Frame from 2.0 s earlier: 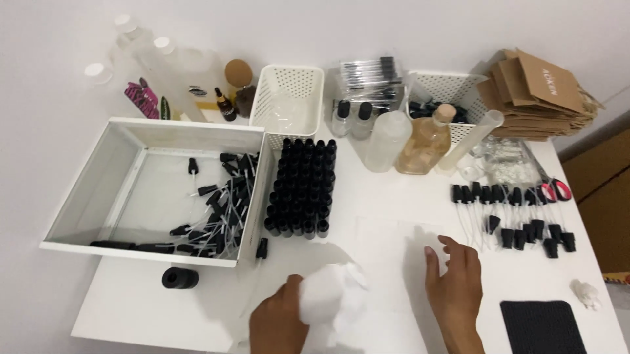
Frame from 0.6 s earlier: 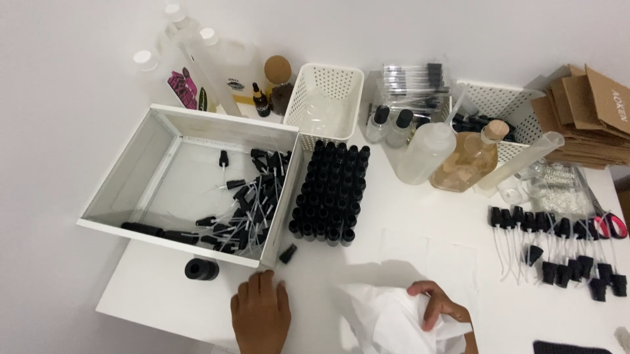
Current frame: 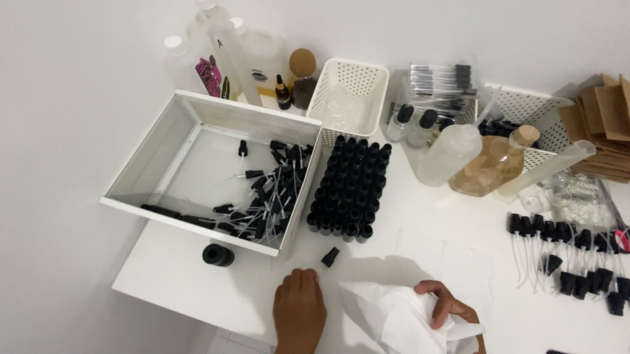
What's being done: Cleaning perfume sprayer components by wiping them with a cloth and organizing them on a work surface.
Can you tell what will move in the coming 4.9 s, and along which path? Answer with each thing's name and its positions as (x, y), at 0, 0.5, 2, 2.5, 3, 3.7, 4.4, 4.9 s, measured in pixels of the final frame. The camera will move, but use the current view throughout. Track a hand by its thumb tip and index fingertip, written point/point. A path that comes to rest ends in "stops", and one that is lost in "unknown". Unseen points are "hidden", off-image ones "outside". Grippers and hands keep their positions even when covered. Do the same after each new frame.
crumpled white tissue: (399, 320) (373, 327) (262, 280) stops
black cylindrical tool: (218, 256) (218, 256) (231, 278) (243, 278) stops
white wiping tissue sheet: (445, 264) (445, 264) (445, 264) (445, 264) (455, 282) (449, 274) (449, 299) (463, 323)
black sprayer pump with tube: (330, 258) (338, 264) (361, 276) (444, 329) (426, 270) (431, 250) (413, 311) (435, 304)
left hand: (309, 282)/(312, 280) (237, 262)/(215, 255) (246, 286)/(222, 273) (418, 323)/(427, 306) (438, 284)/(412, 277) (422, 261)/(416, 258) (409, 347)/(408, 308) (434, 318)/(423, 307)
right hand: (443, 330)/(436, 333) (431, 339)/(412, 338) (357, 283)/(356, 268) (419, 329)/(422, 313) (435, 312)/(458, 305) (445, 324)/(452, 301) outside/(466, 344) (498, 353)/(505, 337)

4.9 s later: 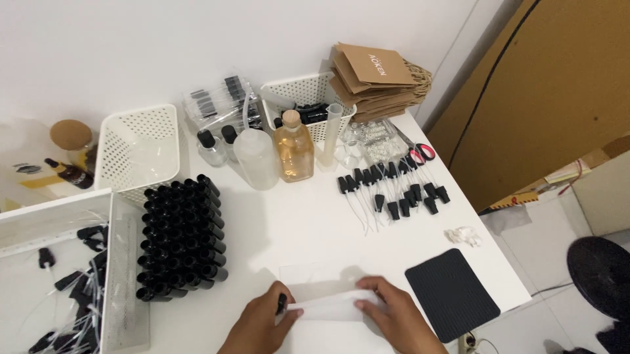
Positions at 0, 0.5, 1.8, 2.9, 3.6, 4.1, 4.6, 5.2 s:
white wiping tissue sheet: (325, 298) (314, 284) (294, 275) (374, 258) (348, 211) (357, 287) (420, 213) hidden
black sprayer pump with tube: (282, 303) (272, 290) (243, 281) (249, 191) (332, 239) hidden hidden (382, 201)
left hand: (299, 310)/(287, 307) (283, 291)/(273, 297) (232, 291)/(245, 291) (221, 201)/(239, 181) (317, 249)/(316, 236) (354, 288)/(354, 271) (319, 232)/(314, 209) (73, 278)/(57, 260)
right hand: (358, 304)/(359, 287) (351, 271)/(359, 253) (316, 274)/(311, 267) (375, 231)/(365, 241) (367, 203)/(362, 217) (358, 284)/(359, 275) (424, 196)/(427, 212) unknown

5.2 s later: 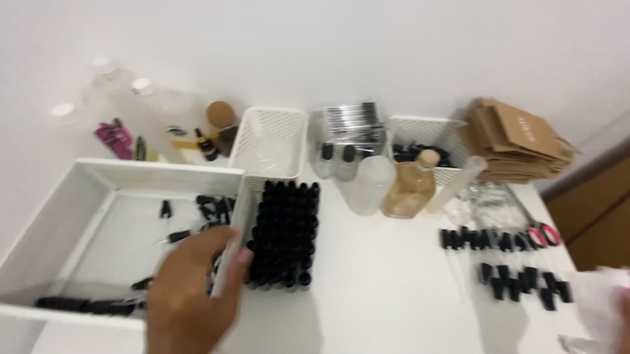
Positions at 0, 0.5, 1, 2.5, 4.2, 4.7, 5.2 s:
white wiping tissue sheet: hidden hidden outside (443, 328) hidden hidden hidden
black sprayer pump with tube: (165, 208) (168, 201) (150, 199) (402, 332) (529, 321) stops
black sprayer pump with tube: (179, 236) (179, 236) (179, 236) (179, 236) (179, 236) (177, 235) (150, 198)
left hand: (238, 249)/(232, 229) (179, 212)/(161, 202) (182, 223)/(173, 210) (417, 343)/(424, 323) (123, 227)/(125, 222) (170, 244)/(180, 235) (153, 209)/(151, 200)

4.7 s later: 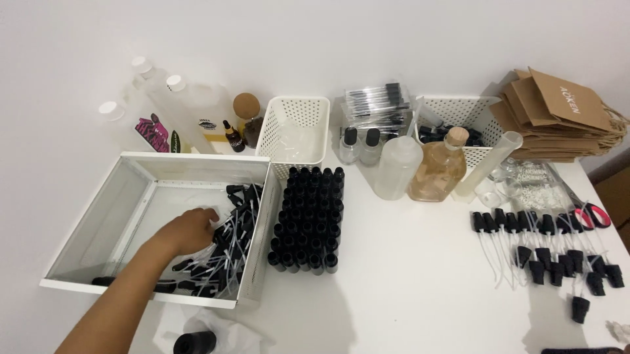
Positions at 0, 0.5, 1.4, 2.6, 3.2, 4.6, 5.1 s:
white wiping tissue sheet: hidden hidden (438, 266) (415, 235) (470, 236) (429, 252) (423, 281)
black sprayer pump with tube: (214, 222) (189, 186) (412, 248) hidden (420, 244) (403, 244) (420, 260)
left hand: (208, 230)/(217, 222) (192, 197)/(190, 188) (417, 262)/(423, 246) (408, 252)/(402, 244) (398, 245)/(404, 253) (385, 248)/(378, 246) (404, 262)/(400, 268)

